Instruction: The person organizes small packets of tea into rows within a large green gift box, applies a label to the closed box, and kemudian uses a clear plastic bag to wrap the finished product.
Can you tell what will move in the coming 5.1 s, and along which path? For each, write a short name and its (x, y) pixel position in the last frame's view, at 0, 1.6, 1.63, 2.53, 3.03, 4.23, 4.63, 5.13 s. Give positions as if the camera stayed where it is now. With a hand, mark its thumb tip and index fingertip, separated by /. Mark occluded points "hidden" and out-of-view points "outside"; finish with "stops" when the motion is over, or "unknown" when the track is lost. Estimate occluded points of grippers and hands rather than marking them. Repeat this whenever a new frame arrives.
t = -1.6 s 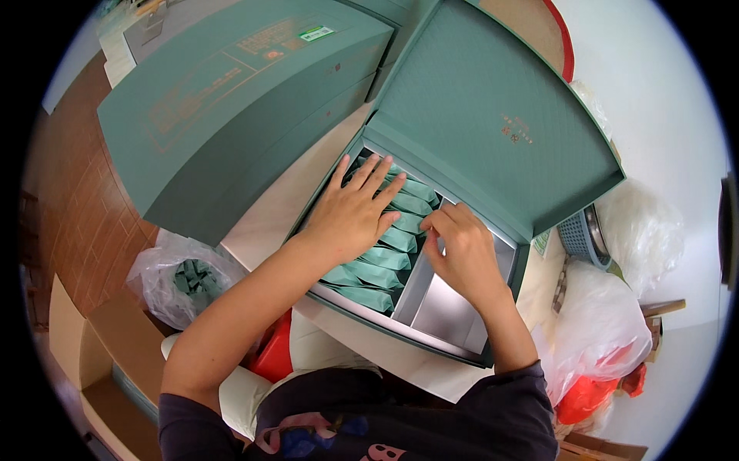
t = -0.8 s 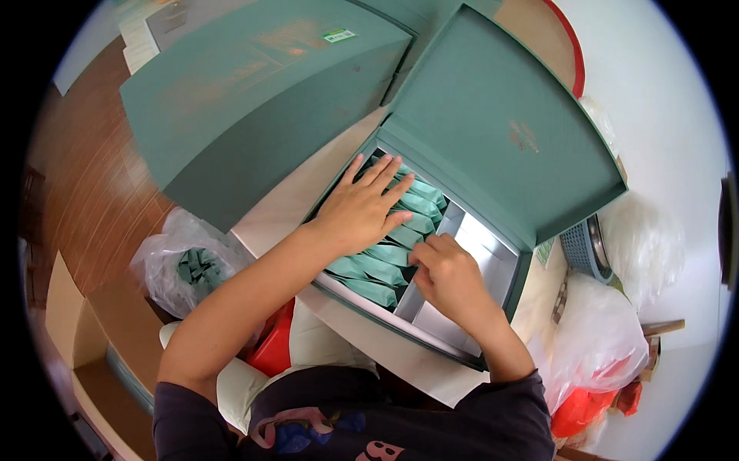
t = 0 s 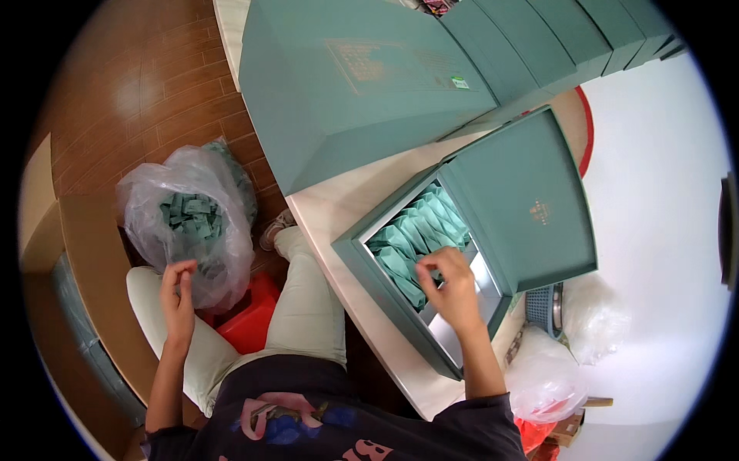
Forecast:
small bunch of green tea packets: hidden hidden hidden hidden hidden (196, 220) (152, 285) (163, 281)
left hand: (187, 273)/(195, 267) (297, 268)/(304, 265) (295, 270)/(302, 268) (209, 282)/(217, 278) (167, 312)/(153, 291) (144, 302)/(128, 290) (145, 268)/(157, 267) (155, 271)/(176, 266)
right hand: (424, 264)/(427, 258) (445, 215)/(442, 195) (450, 213)/(447, 193) (454, 271)/(451, 263) (209, 263)/(202, 258) (197, 231)/(207, 222) (173, 311)/(155, 281) (193, 319)/(180, 280)

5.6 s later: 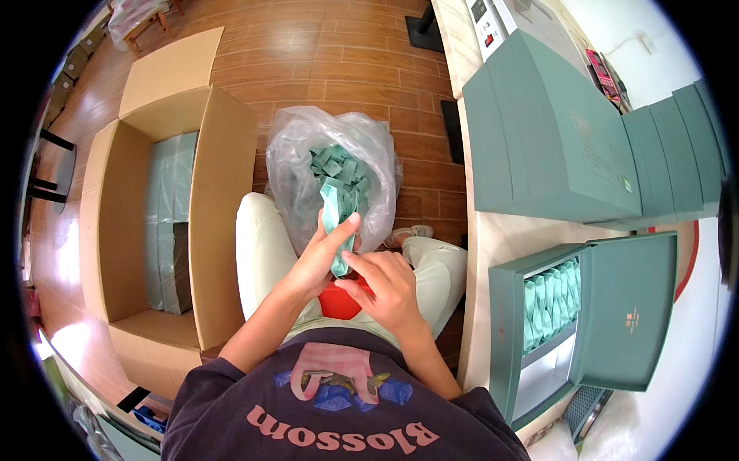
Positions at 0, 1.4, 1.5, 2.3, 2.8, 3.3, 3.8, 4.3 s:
small bunch of green tea packets: (338, 221) (346, 244) (346, 245) (345, 233) (336, 254) (348, 259) (333, 269) (318, 278)
left hand: (353, 212)/(357, 221) (361, 272)/(342, 210) (358, 276)/(344, 214) (338, 259)/(314, 196) (352, 260)/(346, 225) (345, 245)/(353, 243) (334, 250)/(351, 256) (334, 266)/(342, 271)
right hand: (341, 283)/(349, 253) (349, 252)/(360, 218) (352, 249)/(360, 221) (343, 249)/(366, 212) (373, 232)/(376, 200) (347, 248)/(369, 209) (347, 260)/(353, 218) (356, 256)/(353, 243)

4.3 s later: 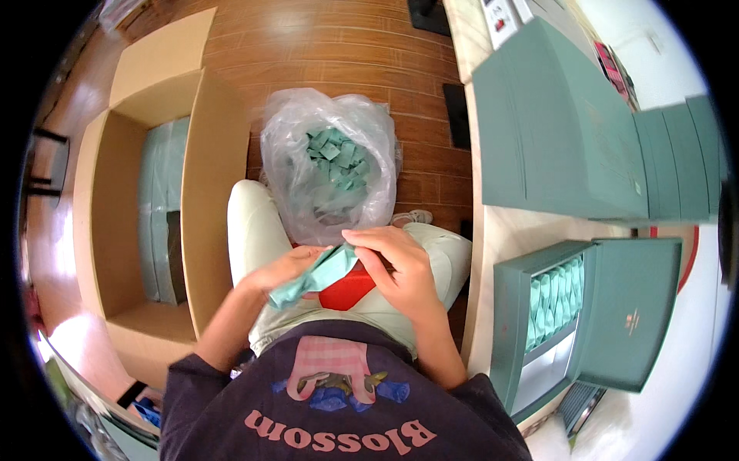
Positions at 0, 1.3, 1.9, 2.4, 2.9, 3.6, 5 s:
small bunch of green tea packets: (316, 274) (280, 272) (292, 278) (252, 293) (230, 315) (281, 303) (279, 220)
left hand: (333, 261)/(342, 265) (284, 239)/(301, 250) (292, 239)/(309, 265) (270, 281)/(288, 294) (262, 309)/(271, 319) (283, 250)/(307, 273) (252, 191)/(281, 181)
right hand: (358, 254)/(354, 241) (274, 269)/(285, 211) (306, 260)/(303, 227) (305, 295)/(291, 279) (250, 339)/(238, 332) (282, 270)/(275, 225) (318, 276)/(331, 282)

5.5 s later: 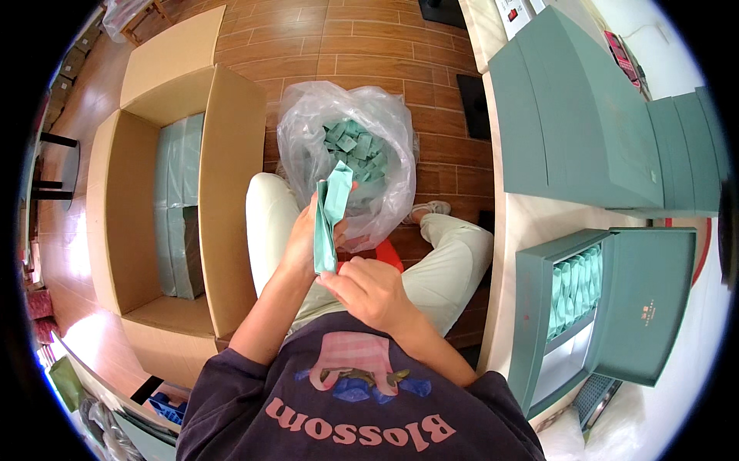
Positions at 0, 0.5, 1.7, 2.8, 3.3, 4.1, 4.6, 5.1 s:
small bunch of green tea packets: (330, 216) (415, 210) (574, 329) (557, 333) (554, 332) hidden hidden hidden
left hand: (318, 187)/(348, 187) (386, 197)/(401, 182) (382, 244)/(391, 241) (375, 245)/(383, 243) (378, 254)/(385, 252) (286, 150)/(291, 145) (349, 102)/(348, 99) (348, 93)/(348, 92)
right hand: (325, 287)/(329, 275) (412, 247)/(442, 221) (575, 328)/(593, 328) (570, 331)/(581, 315) (581, 324)/(595, 316) (359, 173)/(359, 174) (341, 179)/(349, 173) (340, 183)/(347, 175)

